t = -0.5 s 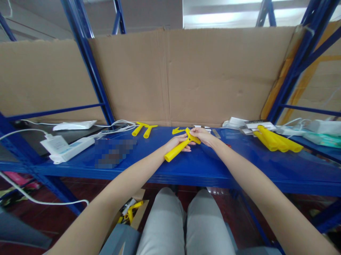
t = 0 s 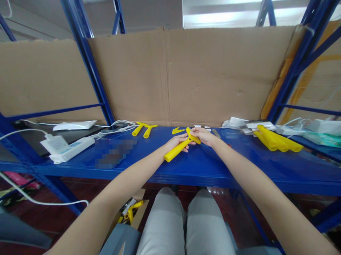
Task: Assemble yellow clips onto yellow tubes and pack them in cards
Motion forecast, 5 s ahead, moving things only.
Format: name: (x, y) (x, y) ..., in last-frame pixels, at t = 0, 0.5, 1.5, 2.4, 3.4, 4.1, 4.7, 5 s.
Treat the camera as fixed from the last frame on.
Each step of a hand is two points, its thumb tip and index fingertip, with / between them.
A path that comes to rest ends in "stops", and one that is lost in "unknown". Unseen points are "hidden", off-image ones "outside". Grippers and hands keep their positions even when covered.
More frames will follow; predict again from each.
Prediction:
red-handled screwdriver: (225, 146) (225, 146) (205, 142) (211, 140) (208, 133) stops
left hand: (189, 138)/(192, 132) (190, 140)/(192, 132) (181, 133)/(179, 126) (180, 135)/(178, 128) (183, 138)/(180, 131) (183, 137)/(179, 131) (183, 135)/(184, 133) (183, 135)/(181, 131)
right hand: (188, 133)/(191, 132) (186, 133)/(188, 133) (198, 143)/(202, 142) (219, 142)/(220, 143) (217, 136)/(218, 135) (217, 133)/(217, 135) stops

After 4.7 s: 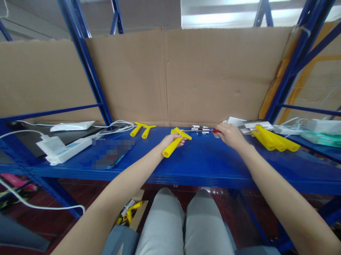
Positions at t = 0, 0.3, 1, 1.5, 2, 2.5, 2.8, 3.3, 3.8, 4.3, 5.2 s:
yellow T-shaped tube handle: (175, 143) (175, 144) (175, 145) (174, 145) (175, 145) (175, 145) (175, 145) (172, 147) (169, 146) (168, 143) (166, 140)
red-handled screwdriver: (206, 131) (206, 132) (206, 133) (207, 131) (206, 133) (206, 132) (206, 132) (206, 135) (204, 137) (203, 138) (201, 139)
left hand: (182, 136)/(183, 133) (181, 135)/(180, 131) (182, 138)/(178, 130) (181, 137)/(178, 131) (181, 137)/(178, 131) (182, 138)/(178, 132) (182, 139)/(177, 131) (181, 138)/(180, 130) (178, 138)/(180, 130) (178, 139)/(180, 131) (173, 136)/(175, 127)
right hand: (218, 131)/(215, 133) (216, 133)/(215, 135) (215, 135)/(216, 135) (217, 134)/(218, 135) (216, 134)/(217, 136) (216, 134)/(216, 135) (216, 133)/(216, 135) (214, 138)/(215, 139) (210, 141)/(215, 143) (206, 144)/(214, 143) (205, 144)/(210, 145)

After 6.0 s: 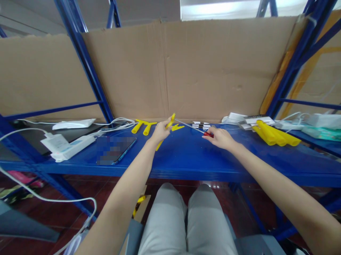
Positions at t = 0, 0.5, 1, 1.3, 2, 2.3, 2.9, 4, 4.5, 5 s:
yellow T-shaped tube handle: (167, 130) (171, 124) (172, 123) stops

